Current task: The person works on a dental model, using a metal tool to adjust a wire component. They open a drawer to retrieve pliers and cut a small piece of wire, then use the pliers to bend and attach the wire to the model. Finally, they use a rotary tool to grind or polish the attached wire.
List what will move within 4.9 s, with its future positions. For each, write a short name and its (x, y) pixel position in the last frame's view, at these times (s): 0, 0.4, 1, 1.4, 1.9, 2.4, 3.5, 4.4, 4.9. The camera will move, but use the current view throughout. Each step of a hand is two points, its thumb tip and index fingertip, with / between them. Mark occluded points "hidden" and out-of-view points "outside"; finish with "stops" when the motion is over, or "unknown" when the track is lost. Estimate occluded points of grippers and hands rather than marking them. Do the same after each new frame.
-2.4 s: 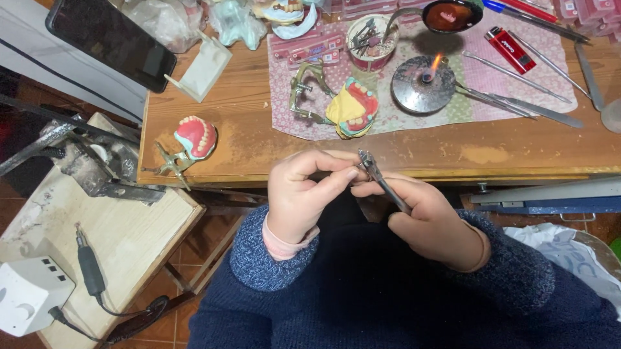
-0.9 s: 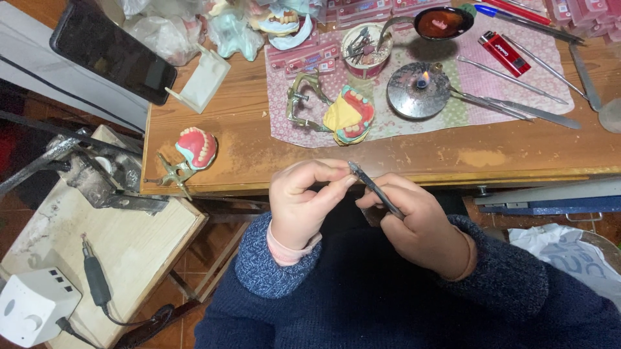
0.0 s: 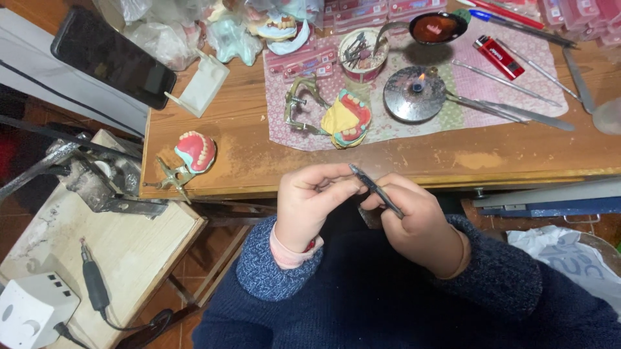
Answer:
silver metal pliers: (376, 190) (377, 199) (380, 201) (374, 198) (384, 194) (483, 147) stops
small piece of wire: (353, 174) (353, 182) (355, 185) (351, 183) (362, 183) (348, 171) (370, 165) (356, 123) (357, 123)
left hand: (351, 186)/(353, 170) (350, 190)/(355, 179) (354, 190)/(354, 181) (353, 188)/(347, 183) (356, 184)/(354, 180) (342, 174)/(340, 170) (363, 163)/(360, 159) (347, 125)/(346, 129) (343, 127)/(343, 127)
right hand: (389, 208)/(369, 205) (390, 211)/(375, 216) (386, 219)/(379, 223) (388, 213)/(376, 214) (394, 211)/(379, 205) (476, 156)/(495, 149) (375, 179)/(376, 169) (360, 135)/(361, 121) (362, 128)/(364, 116)

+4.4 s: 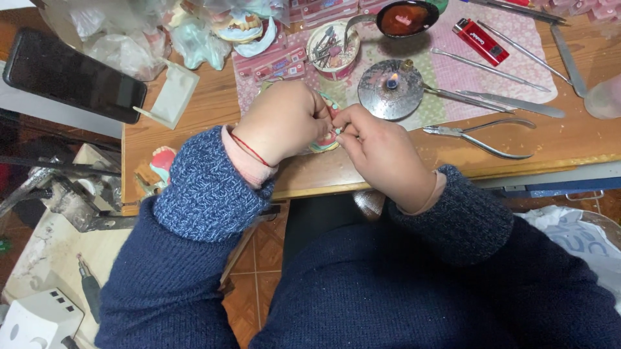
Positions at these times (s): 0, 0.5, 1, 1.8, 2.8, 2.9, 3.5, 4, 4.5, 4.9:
small piece of wire: (334, 124) (334, 124) (338, 126) (335, 127) (359, 165) (357, 175) (376, 234) (314, 273) hidden hidden
left hand: (325, 127)/(324, 131) (319, 130)/(320, 129) (315, 128)/(317, 126) (328, 128)/(325, 126) (345, 168)/(353, 161) (350, 183)/(357, 173) (373, 236)/(375, 236) (308, 276)/(304, 276) (294, 269)/(291, 269) (285, 251)/(282, 249)
right hand: (339, 137)/(338, 122) (340, 130)/(341, 117) (341, 134)/(341, 117) (339, 137)/(339, 122) (367, 169)/(372, 165) (364, 179)/(373, 176) (379, 240)/(381, 230) (305, 188)/(293, 162) (325, 192)/(321, 179) (491, 207)/(500, 204)

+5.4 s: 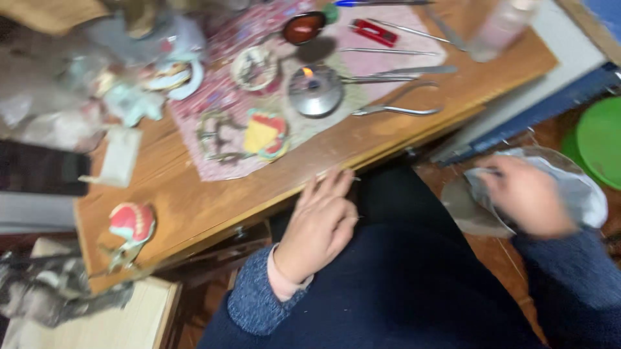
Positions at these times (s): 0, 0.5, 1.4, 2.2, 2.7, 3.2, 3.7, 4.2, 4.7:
small piece of wire: hidden (332, 206) hidden outside outside outside outside hidden hidden
wooden drawer: (408, 146) (432, 158) (481, 205) (481, 205) (481, 205) (481, 205) (481, 205) (481, 205) (450, 215)
red and black wire cutters: hidden hidden (519, 152) outside outside outside (577, 242) (578, 204) (450, 135)
left hand: (351, 218)/(348, 215) (325, 208)/(325, 210) (378, 193)/(378, 203) outside outside outside (616, 231)/(589, 216) (544, 252)/(522, 243) (357, 234)/(354, 238)
right hand: (481, 177)/(484, 165) (437, 181)/(434, 167) (521, 194)/(541, 183) (608, 280)/(589, 249) outside/(619, 255) (618, 264)/outside (541, 255)/(540, 257) (566, 237)/(573, 203) (450, 170)/(475, 119)

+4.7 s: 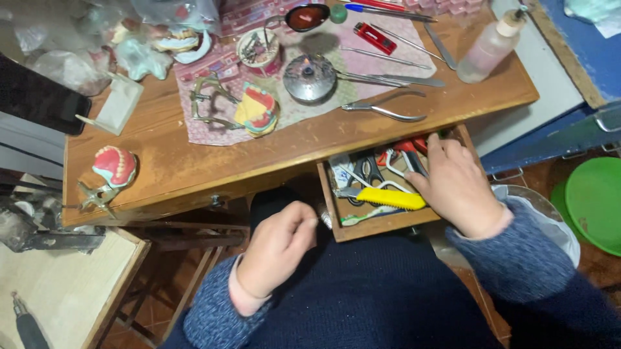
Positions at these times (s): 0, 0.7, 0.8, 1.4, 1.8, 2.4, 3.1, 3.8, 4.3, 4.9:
silver metal pliers: (381, 107) (381, 107) (381, 107) (373, 109) (258, 175) (241, 195) (242, 201) (252, 191) stops
small piece of wire: hidden hidden hidden (233, 151) (200, 170) (210, 190) (214, 194) (220, 184) stops
wooden drawer: (408, 219) (385, 149) stops
left hand: (313, 220)/(311, 224) (257, 174)/(259, 183) (251, 169)/(253, 178) (229, 151)/(234, 161) (192, 174)/(199, 184) (180, 195)/(185, 196) (185, 201)/(189, 202) (177, 197)/(193, 194) (205, 190)/(191, 187) (206, 192)/(195, 182)
right hand: (413, 177)/(439, 133) (386, 141)/(412, 86) (382, 128)/(391, 87) (366, 121)/(367, 124) (260, 188)/(246, 189) (230, 201)/(217, 196) (230, 205)/(216, 202) (246, 197)/(230, 201) (243, 190)/(234, 187) (243, 195)/(235, 191)

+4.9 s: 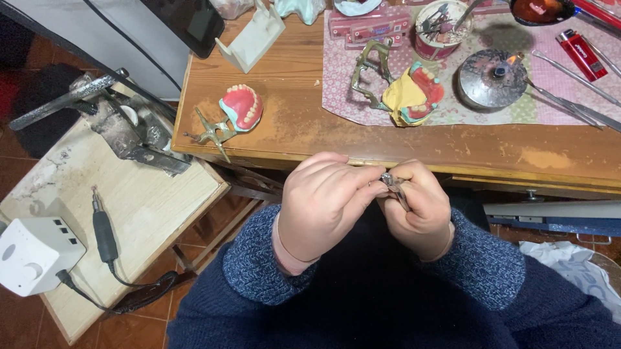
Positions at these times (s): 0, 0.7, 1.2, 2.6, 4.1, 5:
silver metal pliers: (396, 190) (388, 186) (385, 188) outside outside outside
small piece of wire: (383, 177) (371, 173) (367, 166) hidden hidden hidden
metal wax spatula: (564, 105) (564, 105) (564, 105) (564, 105) (576, 87) (611, 37)
left hand: (384, 188)/(377, 173) (366, 175)/(366, 167) (361, 169)/(364, 166) (380, 118)/(376, 117) (413, 114)/(416, 98) (413, 119)/(413, 105)
right hand: (385, 190)/(382, 185) (385, 187)/(377, 179) (386, 204)/(375, 207) outside (581, 75)/(557, 64) outside/(620, 31)

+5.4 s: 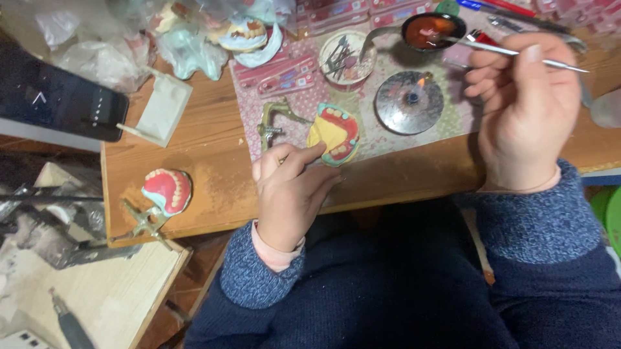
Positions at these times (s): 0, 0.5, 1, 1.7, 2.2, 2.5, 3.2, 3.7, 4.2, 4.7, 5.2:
metal wax spatula: (512, 53) (401, 174) (378, 190) (380, 188) (382, 190) (439, 162) (476, 139) (381, 186) (382, 192) (474, 121) (529, 63)
right hand: (534, 55)/(512, 64) (407, 177)/(399, 168) (377, 201)/(371, 188) (375, 202)/(374, 188) (378, 203)/(376, 190) (443, 162)/(440, 148) (480, 133)/(461, 135) (379, 201)/(373, 185) (382, 208)/(377, 192) (479, 120)/(466, 121) (532, 61)/(525, 60)

